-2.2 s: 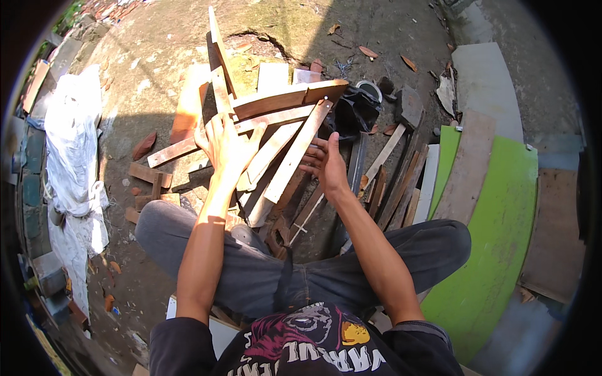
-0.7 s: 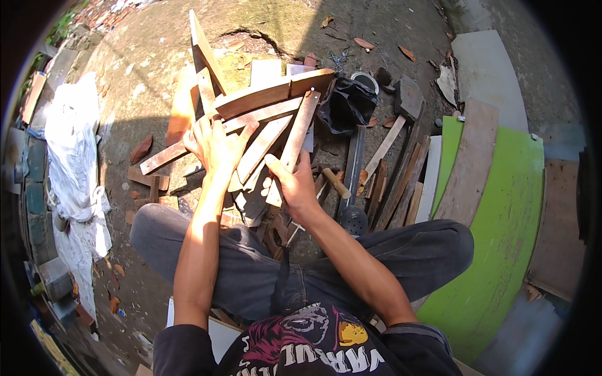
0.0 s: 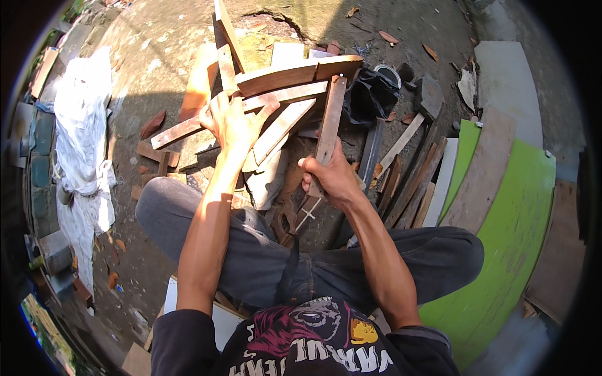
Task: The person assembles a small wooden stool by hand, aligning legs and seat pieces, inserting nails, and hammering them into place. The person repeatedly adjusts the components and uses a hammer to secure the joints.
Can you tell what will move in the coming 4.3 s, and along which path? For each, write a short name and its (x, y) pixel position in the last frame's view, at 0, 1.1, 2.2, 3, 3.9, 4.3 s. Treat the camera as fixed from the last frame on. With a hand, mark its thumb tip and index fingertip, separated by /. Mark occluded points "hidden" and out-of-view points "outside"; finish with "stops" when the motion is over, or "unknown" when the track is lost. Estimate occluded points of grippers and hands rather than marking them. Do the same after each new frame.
small wooden stool with backrest: (246, 86) (250, 85) (253, 83) (254, 37) (235, 55) (236, 55)
narrow wooden leg piece: (327, 134) (318, 132) (327, 131) (313, 77) (308, 86) (305, 91)
left hand: (276, 108)/(242, 102) (276, 105)/(236, 94) (239, 70)/(241, 73) (231, 24)/(226, 19) (212, 62)/(211, 71) (206, 58)/(205, 65)
right hand: (302, 162)/(317, 135) (301, 145)/(334, 117) (359, 60)/(329, 79) (340, 28)/(318, 31) (292, 99)/(312, 66) (283, 114)/(287, 101)

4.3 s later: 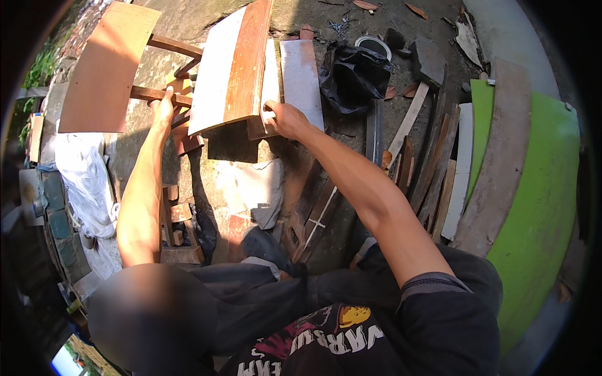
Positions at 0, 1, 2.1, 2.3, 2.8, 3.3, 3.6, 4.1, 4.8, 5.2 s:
small wooden stool with backrest: (199, 75) (207, 72) (204, 80) (205, 79) (211, 76) (207, 83) (209, 78) (212, 78) (235, 70) (238, 61)
narrow wooden leg piece: (279, 93) (282, 102) (275, 107) (276, 106) (285, 104) (287, 111) (286, 107) (283, 104) (262, 96) (265, 93)
left hand: (171, 88)/(175, 93) (180, 81)/(161, 98) (177, 95)/(179, 102) (180, 91)/(180, 98) (189, 87)/(180, 97) (183, 95)/(184, 101) (185, 92)/(187, 97) (184, 90)/(184, 95) (259, 114)/(243, 77) (255, 110)/(248, 76)
right hand: (266, 123)/(267, 107) (277, 113)/(275, 102) (285, 117)/(285, 109) (285, 116)/(286, 108) (293, 113)/(291, 102) (291, 118)/(292, 109) (286, 115)/(289, 106) (280, 113)/(285, 101) (266, 108)/(271, 87) (267, 106)/(275, 82)

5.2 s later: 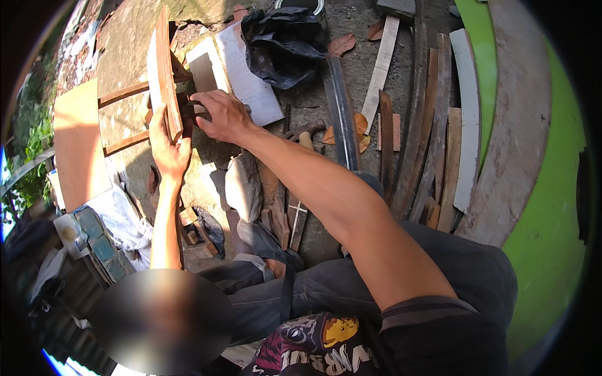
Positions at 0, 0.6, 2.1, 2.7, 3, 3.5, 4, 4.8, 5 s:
small wooden stool with backrest: (150, 99) (150, 106) (142, 123) (147, 118) (147, 122) (144, 124) (153, 108) (156, 110) (160, 106)
narrow wooden leg piece: (191, 109) (193, 109) (220, 124) (223, 114) (216, 123) (216, 130) (227, 115) (237, 102) (245, 107)
left hand: (188, 129)/(163, 107) (191, 128)/(165, 106) (192, 132)/(173, 109) (189, 120)/(172, 102) (191, 122)/(177, 105) (190, 146)/(169, 122) (177, 149)/(163, 133) (168, 118)/(184, 120) (169, 115)/(184, 117)
right hand: (199, 118)/(195, 94) (198, 114)/(189, 86) (212, 102)/(204, 89) (214, 93)/(208, 73) (204, 103)/(200, 85) (211, 116)/(196, 90) (211, 110)/(202, 78) (226, 105)/(214, 75) (224, 103)/(215, 77)

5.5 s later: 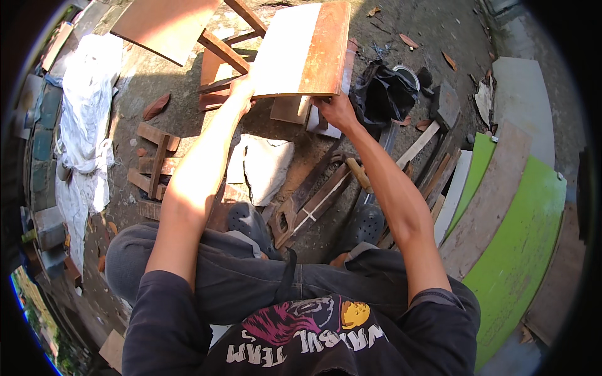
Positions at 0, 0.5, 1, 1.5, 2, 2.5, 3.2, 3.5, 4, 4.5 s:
small wooden stool with backrest: (259, 49) (262, 46) (264, 29) (284, 27) (281, 26) (278, 26) (267, 28) (263, 31) (250, 59) (226, 52)
narrow wooden leg piece: (323, 113) (326, 107) (318, 83) (324, 79) (331, 76) (332, 77) (388, 133) (420, 127) (358, 116) (310, 100)
left hand: (259, 66)/(259, 77) (259, 65)/(258, 76) (248, 34)/(255, 35) (266, 17)/(266, 20) (268, 18)/(273, 17) (267, 21)/(276, 19) (255, 31)/(259, 30) (249, 52)/(249, 53) (262, 79)/(261, 81) (221, 88)/(224, 90)
right hand: (312, 101)/(316, 85) (322, 113)/(325, 103) (314, 91)/(316, 80) (316, 87)/(321, 74) (319, 80)/(327, 73) (335, 48)/(342, 50) (371, 108)/(381, 103) (414, 127)/(425, 125) (335, 72)/(341, 83) (296, 67)/(299, 62)

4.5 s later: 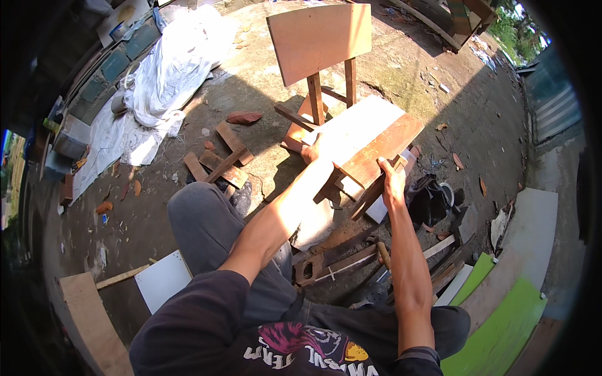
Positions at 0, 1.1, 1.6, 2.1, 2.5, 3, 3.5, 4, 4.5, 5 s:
small wooden stool with backrest: (339, 118) (249, 80) stops
narrow wooden leg piece: (378, 187) (386, 187) (430, 215) (442, 219) (440, 198) (407, 184) (337, 175) (300, 209) (307, 213) (297, 221)
claw hammer with wooden handle: (383, 253) (383, 253) (383, 253) (383, 253) (383, 253) (383, 253) (386, 253) (381, 257) (389, 216) (365, 214)
left hand: (318, 141)/(315, 143) (349, 98)/(344, 94) (441, 161)/(444, 168) (449, 175)/(450, 173) (443, 157)/(440, 156) (426, 177)/(414, 183) (345, 186)/(335, 179) (313, 212)/(311, 194) (324, 216)/(319, 195) (323, 216)/(318, 196)
right hand: (381, 159)/(383, 154) (380, 163)/(389, 158) (428, 185)/(427, 191) (437, 187)/(433, 185) (438, 183)/(443, 166) (433, 167)/(425, 159) (375, 233)/(384, 239) (371, 253)/(371, 254) (377, 223)/(379, 225) (350, 224)/(354, 221)

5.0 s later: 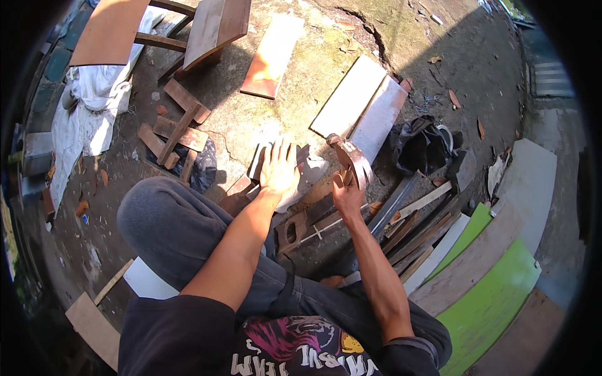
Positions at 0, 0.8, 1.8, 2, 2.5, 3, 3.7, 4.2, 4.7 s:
claw hammer with wooden handle: (349, 169) (342, 165) (343, 157) (334, 172) (341, 171) (338, 170) (337, 156) (333, 160) (322, 159)
right hand: (332, 175)/(337, 171) (331, 174)/(336, 166) (331, 164)/(334, 168) (322, 169)/(324, 163) (323, 162)/(325, 154) (322, 163)/(325, 158) (326, 163)/(329, 166) (324, 167)/(328, 163) (317, 168)/(323, 163)

